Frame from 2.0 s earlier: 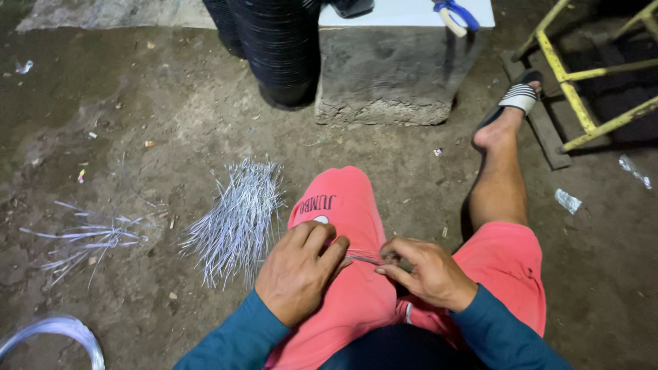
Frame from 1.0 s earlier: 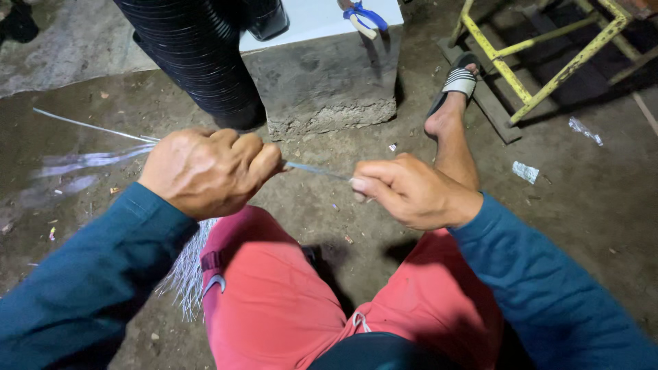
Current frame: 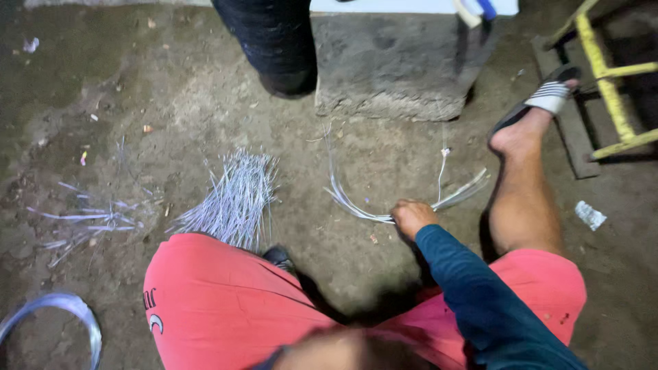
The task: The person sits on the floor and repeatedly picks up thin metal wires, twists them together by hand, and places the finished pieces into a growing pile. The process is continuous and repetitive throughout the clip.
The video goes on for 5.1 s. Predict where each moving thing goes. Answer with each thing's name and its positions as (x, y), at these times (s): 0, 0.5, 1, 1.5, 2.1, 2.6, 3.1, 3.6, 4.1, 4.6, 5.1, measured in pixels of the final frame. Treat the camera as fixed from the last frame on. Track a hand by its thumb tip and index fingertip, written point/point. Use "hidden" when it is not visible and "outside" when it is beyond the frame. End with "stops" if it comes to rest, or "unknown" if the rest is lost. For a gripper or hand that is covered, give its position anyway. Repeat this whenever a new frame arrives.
bundle of long curved wires: (396, 219) (374, 221) (362, 225) (371, 228) (356, 210) stops
thin silver wire: hidden hidden hidden hidden (451, 200) (466, 222) (419, 255) (409, 256) (323, 266) (335, 203) (338, 207)
left hand: (362, 322)/(386, 279) (348, 320)/(368, 288) (297, 221)/(299, 203) (307, 226)/(310, 207) (321, 233)/(331, 221) (359, 232)/(366, 243) (276, 199)/(286, 188) (285, 201)/(288, 186) (306, 199)/(317, 188) (327, 208)/(336, 201) (336, 215)/(345, 209)
right hand: (395, 216)/(396, 216) (384, 218)/(386, 215) (375, 234)/(374, 228) (408, 216)/(414, 209) (448, 197)/(448, 199) (462, 228)/(456, 219) (413, 258)/(410, 252) (412, 241)/(409, 227) (363, 273)/(354, 276) (354, 231)/(355, 212) (342, 198)/(340, 181)

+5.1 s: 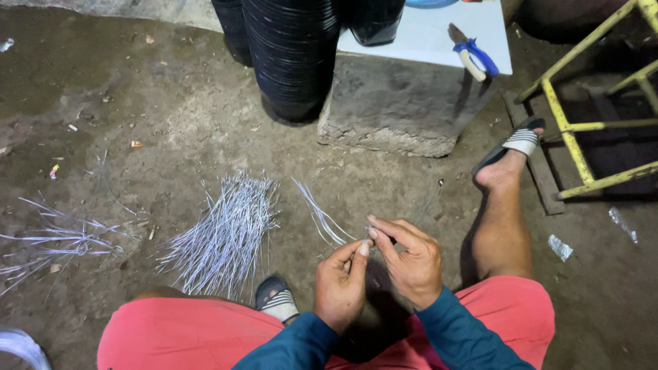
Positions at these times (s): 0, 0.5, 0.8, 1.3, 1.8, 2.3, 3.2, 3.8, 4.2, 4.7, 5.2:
thin silver wire: (368, 242) (333, 271) (334, 269) (331, 263) (327, 263) (325, 259) (376, 276) (389, 272) (390, 271) (397, 274) (398, 247)
left hand: (365, 250)/(370, 244) (323, 222)/(335, 217) (330, 220)/(341, 218) (321, 205)/(329, 202) (306, 197)/(314, 195) (300, 188)/(310, 185) (383, 283)/(379, 271) (388, 267)/(392, 265) (387, 265)/(389, 263) (393, 277)/(393, 277) (405, 280)/(400, 290)
right hand: (376, 233)/(374, 216) (344, 289)/(338, 282) (343, 285)/(340, 296) (361, 297)/(362, 307) (370, 307)/(372, 316) (367, 305)/(369, 315) (396, 280)/(399, 282) (405, 274)/(400, 284) (404, 277)/(400, 287) (405, 278)/(405, 285) (419, 296)/(416, 282)

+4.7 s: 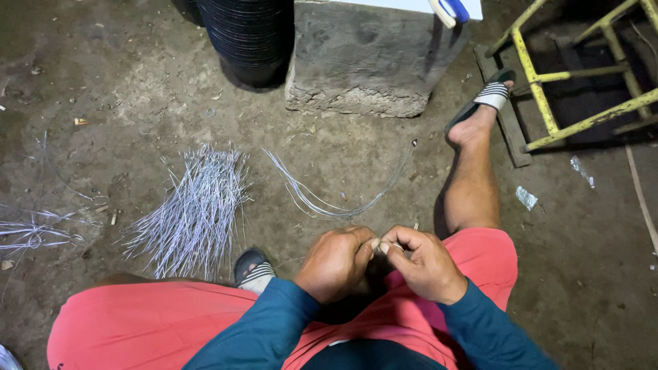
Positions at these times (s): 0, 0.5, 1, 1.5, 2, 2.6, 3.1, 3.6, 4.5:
thin silver wire: (375, 243) (374, 215) (386, 259) (373, 194) (342, 197) (371, 206) (383, 252) (381, 257) (350, 211)
left hand: (371, 246)/(371, 246) (383, 248)/(379, 259) (386, 266)/(379, 263) (391, 261)/(386, 272) (387, 277)/(382, 275) (389, 274)/(389, 284) (372, 259)/(377, 240) (371, 262)/(370, 259) (282, 247)/(282, 241)
right hand: (384, 246)/(384, 252) (398, 264)/(395, 250) (400, 262)/(395, 270) (405, 271)/(404, 261) (403, 271)/(402, 276) (403, 283)/(403, 275) (410, 271)/(397, 252) (394, 258)/(405, 269) (430, 171)/(421, 178)

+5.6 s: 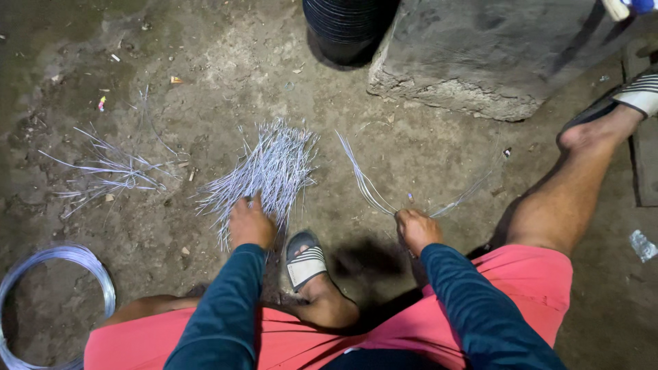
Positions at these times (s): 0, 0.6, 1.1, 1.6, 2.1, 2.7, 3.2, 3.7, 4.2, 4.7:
bundle of long curved wires: (403, 215) (403, 215) (415, 227) stops
thin silver wire: hidden hidden (400, 236) (402, 255) (418, 323) (502, 282) (414, 312) (375, 291) (373, 234) (378, 236)
thin silver wire: hidden hidden (371, 225) (356, 222) (332, 216) (321, 237) stops
left hand: (276, 215)/(256, 191) (341, 236)/(338, 221) (371, 214)/(371, 214) (357, 214)/(358, 214) (341, 205)/(345, 202) (334, 207)/(341, 203) (353, 217)/(362, 207) (355, 216)/(367, 205) (369, 222)/(376, 212) (381, 235)/(382, 224)
right hand: (403, 225)/(401, 221) (398, 217)/(398, 213) (393, 240)/(395, 236) (396, 257)/(400, 255) (410, 326)/(411, 317) (510, 276)/(514, 265) (427, 283)/(420, 258) (392, 288)/(379, 273) (390, 269)/(392, 245) (386, 244)/(382, 226)

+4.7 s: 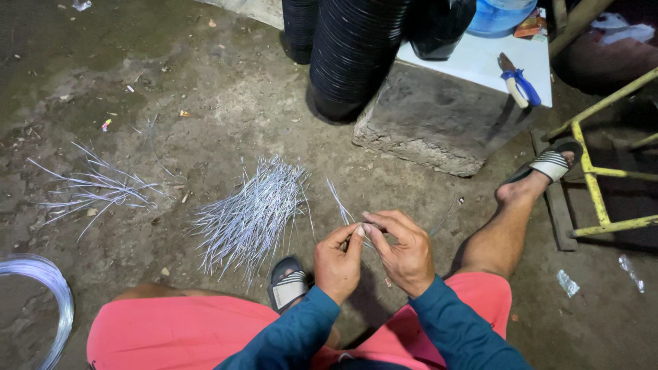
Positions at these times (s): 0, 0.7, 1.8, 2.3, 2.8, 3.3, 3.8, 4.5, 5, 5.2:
thin silver wire: (362, 228) (332, 257) (323, 250) (321, 248) (326, 244) (326, 243) (360, 245) (366, 242) (352, 230) (354, 229)
left hand: (362, 231)/(362, 226) (317, 205)/(326, 201) (301, 200)/(303, 197) (293, 193)/(296, 188) (294, 180)/(302, 177) (293, 180)/(302, 177) (299, 184)/(276, 173) (380, 274)/(377, 265) (383, 268)/(385, 268) (379, 262)/(381, 260)
right hand: (369, 228)/(367, 213) (340, 269)/(337, 256) (354, 281)/(355, 286) (358, 285)/(362, 292) (362, 284)/(364, 290) (361, 285)/(361, 290) (375, 272)/(377, 277) (388, 272)/(391, 276) (389, 273)/(390, 279) (394, 268)/(388, 273)

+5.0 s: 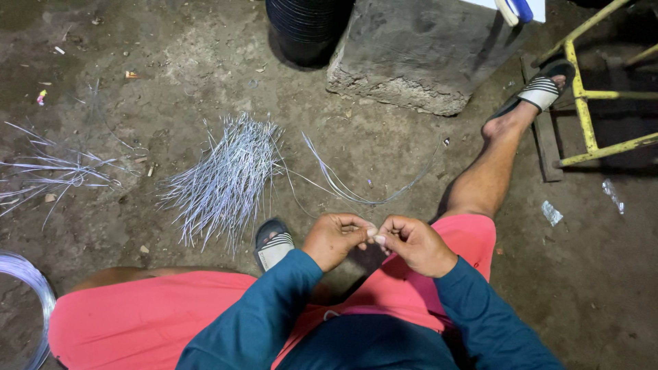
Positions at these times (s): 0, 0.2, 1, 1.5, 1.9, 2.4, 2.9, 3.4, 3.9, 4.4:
thin silver wire: (334, 195) (336, 194) (336, 194) (374, 228) (342, 157) (382, 236) (376, 176) (380, 202) (384, 258) (403, 250)
left hand: (371, 233)/(373, 231) (367, 227)/(369, 224) (369, 232)/(367, 235) (372, 228)/(373, 239) (378, 248)/(371, 246) (377, 245)/(376, 255) (383, 259)/(376, 258) (390, 259)/(377, 263) (378, 255)/(378, 268) (390, 257)/(398, 241)
right hand: (378, 237)/(380, 243) (383, 231)/(377, 237) (379, 231)/(375, 235) (385, 244)/(382, 230) (393, 249)/(387, 256) (406, 267)/(395, 244) (398, 264)/(392, 264) (398, 265)/(395, 261) (409, 282)/(395, 261) (415, 255)/(410, 244)

